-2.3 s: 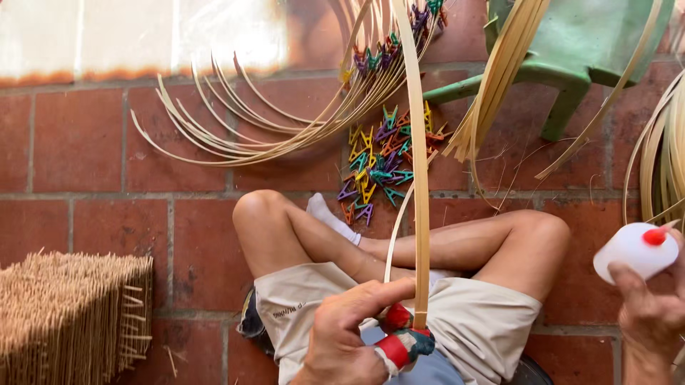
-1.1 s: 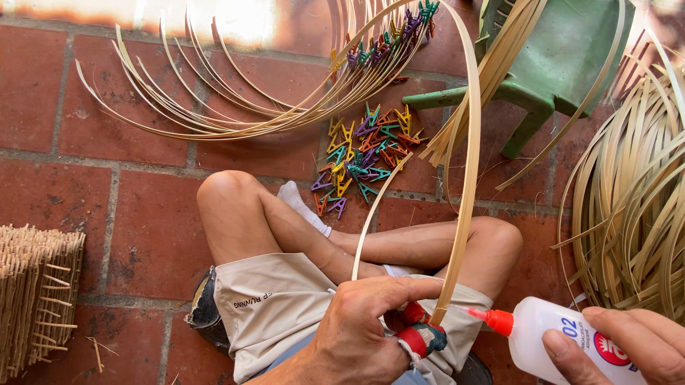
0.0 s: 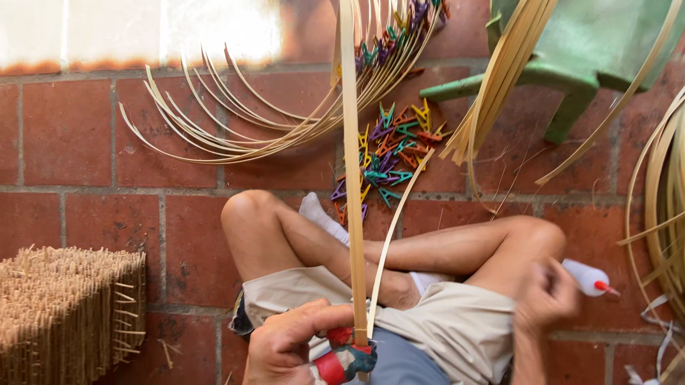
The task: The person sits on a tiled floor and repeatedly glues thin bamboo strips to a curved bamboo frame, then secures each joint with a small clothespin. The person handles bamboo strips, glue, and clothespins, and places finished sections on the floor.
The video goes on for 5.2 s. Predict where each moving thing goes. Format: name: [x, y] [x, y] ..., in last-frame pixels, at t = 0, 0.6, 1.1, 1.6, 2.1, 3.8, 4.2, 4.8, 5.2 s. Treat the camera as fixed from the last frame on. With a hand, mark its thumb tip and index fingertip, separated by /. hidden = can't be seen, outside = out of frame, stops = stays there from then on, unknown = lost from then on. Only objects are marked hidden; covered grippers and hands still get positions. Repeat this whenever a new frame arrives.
joined curved bamboo strips: [352, 171] [369, 170] [406, 199] [366, 205] [378, 161] [256, 288] [300, 158] [325, 83] [328, 93]
teal clothespin: [389, 197] [405, 250] [431, 331] [407, 340] [440, 318] hidden hidden hidden hidden
yellow clothespin: hidden hidden hidden hidden [359, 194] hidden hidden [328, 65] [329, 78]
left hand: [362, 360]/[361, 316] [367, 334]/[367, 298] [382, 368]/[386, 330] [351, 373]/[357, 336] [361, 350]/[360, 323] outside unknown
right hand: [534, 265]/[560, 263] [389, 191]/[387, 176] [430, 376]/[405, 349] [410, 223]/[406, 206] [351, 180]/[356, 179] [509, 186]/[516, 167] [455, 224]/[457, 215] [448, 209]/[451, 201] [454, 162]/[463, 160]

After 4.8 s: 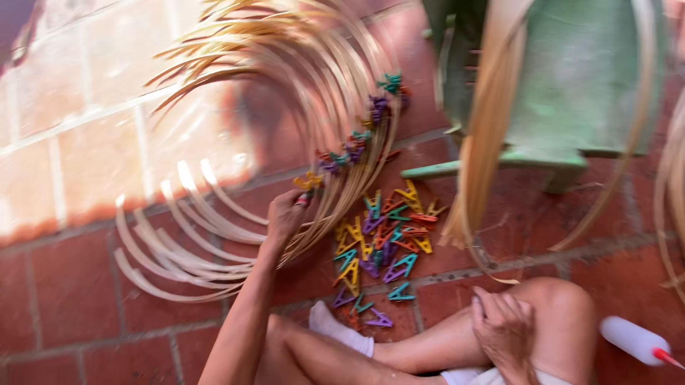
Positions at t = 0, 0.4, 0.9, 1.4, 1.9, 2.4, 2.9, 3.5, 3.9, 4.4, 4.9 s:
white glue bottle with red nozzle: [637, 341] [637, 341] [637, 341] [637, 341] [637, 341] [637, 341] [637, 341] [637, 341] [637, 341] [637, 341] [659, 363]
curved bamboo frame strip: hidden [472, 217] [452, 182] outside outside outside outside outside outside outside outside
thin bamboo strip: [644, 96] [644, 96] [644, 96] [644, 96] [621, 195] [452, 378] [327, 383] outside outside outside outside
left hand: [303, 194]/[305, 190] [297, 245]/[301, 232] [355, 304]/[393, 285] unknown
right hand: [477, 299]/[478, 288] [468, 256]/[478, 251] [469, 379]/[470, 375] [500, 355]/[502, 332] [606, 237]/[601, 240] outside outside outside outside outside [616, 339]/outside

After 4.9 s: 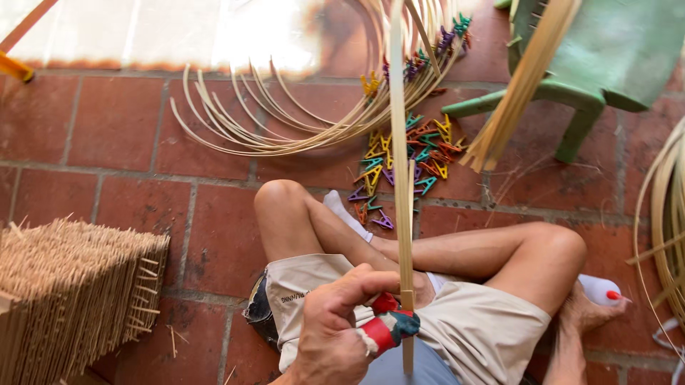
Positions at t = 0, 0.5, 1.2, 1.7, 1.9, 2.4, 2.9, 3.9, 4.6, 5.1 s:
white glue bottle with red nozzle: [599, 291] [650, 247] [582, 302] [572, 292] [606, 242] [605, 282] [600, 274] stops
curved bamboo frame strip: [410, 214] [415, 209] [393, 213] [390, 209] [391, 200] [426, 223] [415, 216] [389, 202] [386, 200] [391, 194]
thin bamboo strip: [400, 160] [428, 148] [437, 143] [433, 138] [428, 128] [401, 135] [400, 114] [400, 120] [416, 130] [430, 122]
teal clothespin: [425, 185] [425, 185] [425, 185] [425, 185] [425, 185] [425, 185] [429, 188] [440, 196] [430, 281] [439, 275]
left hand: [408, 328]/[409, 289] [429, 318]/[428, 262] [432, 324]/[433, 267] [429, 321]/[430, 264] [425, 310]/[425, 256] [388, 310]/[391, 260] [366, 309]/[378, 261] [393, 305]/[398, 262] [398, 310]/[407, 266] [406, 302]/[413, 261]
right hand: [572, 261]/[637, 280] [595, 270]/[657, 241] [568, 327]/[567, 279] [560, 320]/[569, 260] [572, 273]/[610, 217] [583, 271]/[631, 276] [435, 187]/[421, 170] [452, 208]/[445, 197] [460, 300]/[441, 278] [464, 292]/[452, 267]

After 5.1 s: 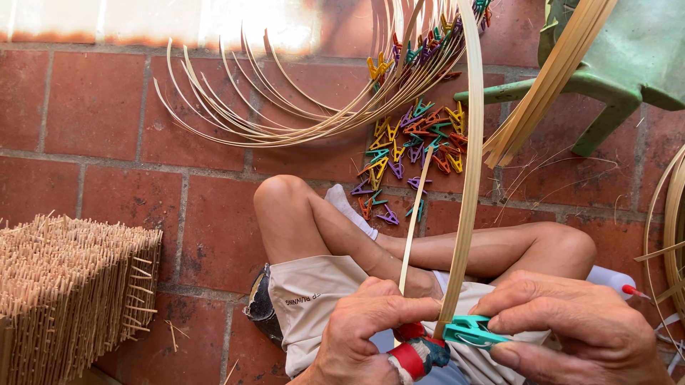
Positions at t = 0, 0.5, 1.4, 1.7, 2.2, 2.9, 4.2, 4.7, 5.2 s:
curved bamboo frame strip: [412, 225] [420, 228] [393, 216] [381, 288] [361, 176] [348, 101] hidden hidden hidden
thin bamboo strip: [473, 160] [462, 168] [473, 149] [413, 141] [96, 119] [385, 12] hidden hidden hidden
curved bamboo frame strip: hidden hidden hidden hidden hidden hidden [462, 71] [388, 309] [397, 258]
thin bamboo strip: hidden hidden hidden hidden hidden hidden [462, 71] [562, 41] [545, 7]
teal clothespin: [473, 333] [479, 339] [428, 321] [411, 315] hidden hidden hidden hidden hidden
purple clothespin: [387, 215] [385, 233] [369, 333] [344, 284] [349, 165] [352, 75] hidden [361, 83] [361, 83]
left hand: [430, 351]/[440, 309] [423, 357]/[432, 315] [402, 366]/[403, 336] [352, 324]/[359, 297] outside [347, 81]/[348, 80] outside [331, 205]/[360, 169] [372, 305]/[371, 257]
right hand: [501, 353]/[488, 325] [383, 216]/[384, 211] [359, 371]/[373, 328] [563, 210]/[556, 120] [493, 238]/[496, 229] [519, 139]/[530, 142] [465, 267]/[475, 260] [506, 223]/[501, 207] [507, 125]/[481, 90]

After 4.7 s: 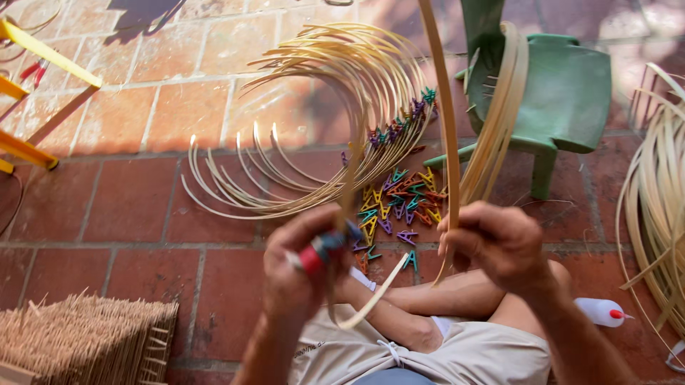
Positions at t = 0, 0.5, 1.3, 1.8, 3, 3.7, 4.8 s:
curved bamboo frame strip: [364, 310] [369, 272] [363, 287] [367, 280] outside [390, 268] [421, 303]
thin bamboo strip: [447, 118] [395, 105] [394, 138] [380, 144] [391, 224] [415, 204] [339, 215]
left hand: [315, 232]/[334, 207] [354, 314]/[349, 273] [353, 331]/[348, 286] [360, 329]/[358, 287] outside/[408, 314] [419, 360]/[415, 308] [344, 361]/[354, 319]
right hand: [447, 239]/[443, 228] [393, 159]/[384, 145] [395, 203]/[381, 201] [377, 227]/[368, 216] [409, 359]/[379, 252] [427, 332]/[414, 253] [580, 324]/[568, 322]

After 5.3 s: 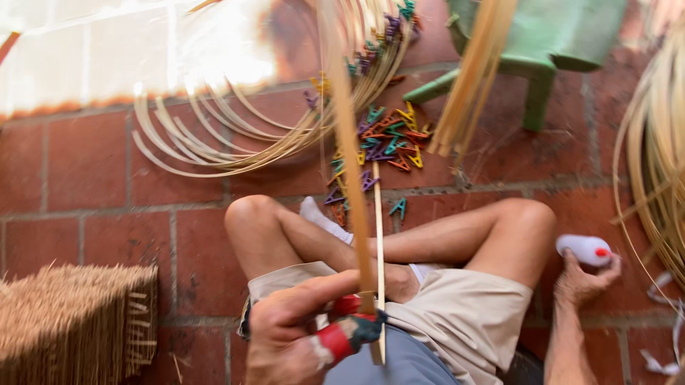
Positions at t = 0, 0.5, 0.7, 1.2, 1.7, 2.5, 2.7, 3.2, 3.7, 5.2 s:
white glue bottle with red nozzle: [584, 250] [616, 247] [548, 290] [516, 294] [521, 296] [580, 255] [568, 250] stops
curved bamboo frame strip: [379, 241] [353, 218] [342, 216] [318, 221] [323, 220] [365, 229] [369, 226] [342, 206] [340, 208] [324, 211]
thin bamboo strip: [349, 155] [388, 145] [392, 137] [386, 133] [386, 133] [346, 147] [341, 145] [349, 131] [372, 127] [373, 121]
teal clothespin: [398, 209] [398, 209] [398, 209] [398, 209] [398, 209] [398, 209] [398, 209] [390, 225] [366, 274] [395, 290]
green clothespin: [344, 202] [344, 202] [344, 202] [344, 202] [344, 202] [344, 202] [344, 202] [344, 202] [344, 202] [329, 134]
left hand: [362, 329]/[363, 280] [387, 313]/[386, 264] [380, 317]/[383, 264] [376, 319]/[378, 260] [379, 321]/[382, 263] [346, 325]/[346, 277] [343, 325]/[343, 275] [350, 319]/[348, 273] [361, 319]/[363, 274] [354, 316]/[359, 294]
right hand: [566, 236]/[630, 239] [581, 259]/[601, 231] [560, 317]/[573, 256] [533, 318]/[524, 268] [550, 320]/[541, 281] [563, 248]/[606, 250] [532, 254]/[539, 253] [384, 198]/[394, 187] [398, 291]/[383, 261] [353, 148]/[340, 109]

